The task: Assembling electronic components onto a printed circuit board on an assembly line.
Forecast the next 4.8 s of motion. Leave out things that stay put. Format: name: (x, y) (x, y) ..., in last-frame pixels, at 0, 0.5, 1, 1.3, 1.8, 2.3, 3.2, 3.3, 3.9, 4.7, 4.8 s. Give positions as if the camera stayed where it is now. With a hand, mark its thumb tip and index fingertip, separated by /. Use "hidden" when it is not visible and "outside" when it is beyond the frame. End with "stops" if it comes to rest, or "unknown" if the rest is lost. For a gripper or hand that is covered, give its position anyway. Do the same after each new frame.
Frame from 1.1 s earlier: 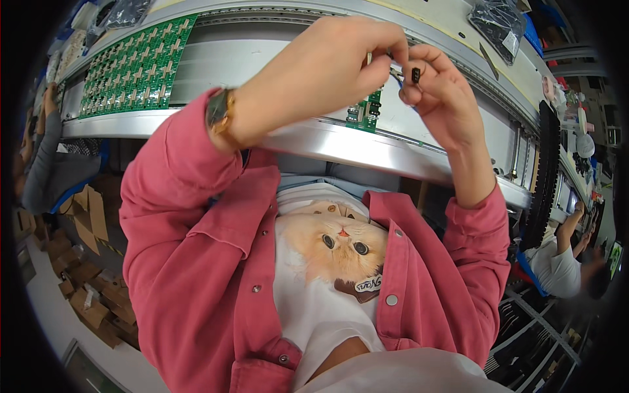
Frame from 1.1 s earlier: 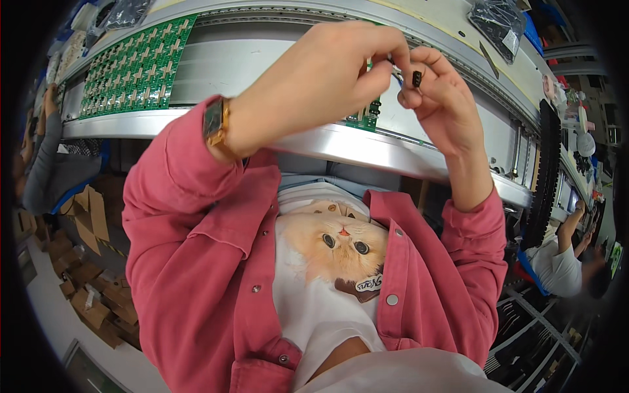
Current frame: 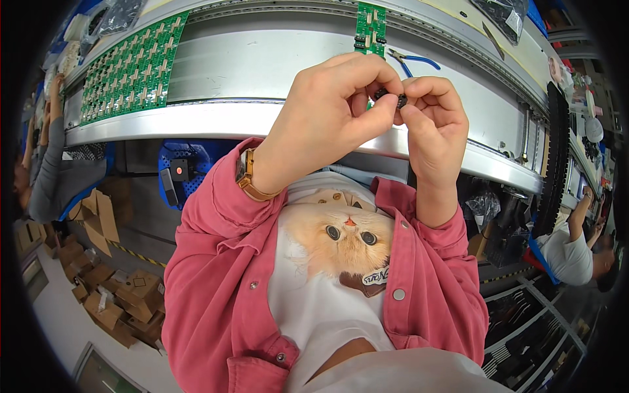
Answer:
small black capacitor: (401, 100) (400, 100) (399, 102) (398, 100) (377, 30) (373, 33) (381, 34) stops
small black capacitor: (380, 94) (379, 92) (377, 90) (376, 89) (330, 57) (315, 59) (324, 17) outside hidden hidden hidden
right hand: (401, 114)/(406, 86) (399, 113)/(407, 88) (397, 115)/(407, 92) (398, 108)/(407, 85) (382, 27)/(373, 20) (368, 26)/(362, 21) outside outside outside (406, 6)/outside (400, 5)/outside

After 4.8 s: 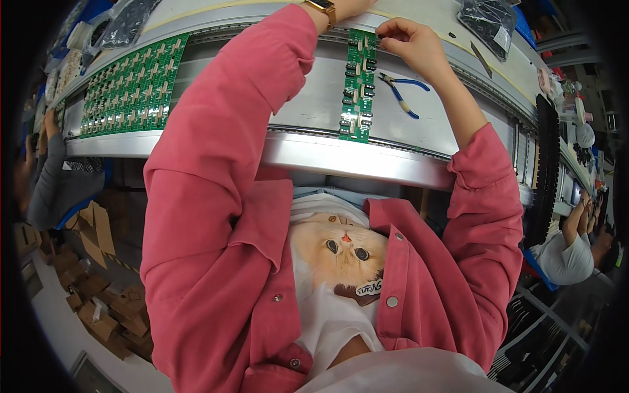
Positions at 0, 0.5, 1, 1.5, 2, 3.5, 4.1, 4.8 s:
small black capacitor: hidden hidden (360, 11) (347, 25) (337, 40) hidden hidden (341, 49)
small black capacitor: (379, 37) (371, 42) (366, 47) (365, 48) (362, 47) hidden (366, 43) (362, 44)
left hand: outside outside (355, 18)/(355, 19) (341, 28)/(342, 28) (329, 38)/(332, 38) (341, 45)/(341, 44) (328, 51)/(330, 46) (289, 111)/(293, 100)
right hand: (385, 44)/(377, 35) (378, 44)/(368, 40) (375, 47)/(366, 44) (374, 50)/(366, 46) (370, 49)/(363, 46) (385, 15)/(377, 5) (374, 40)/(366, 37) (368, 42)/(365, 33)

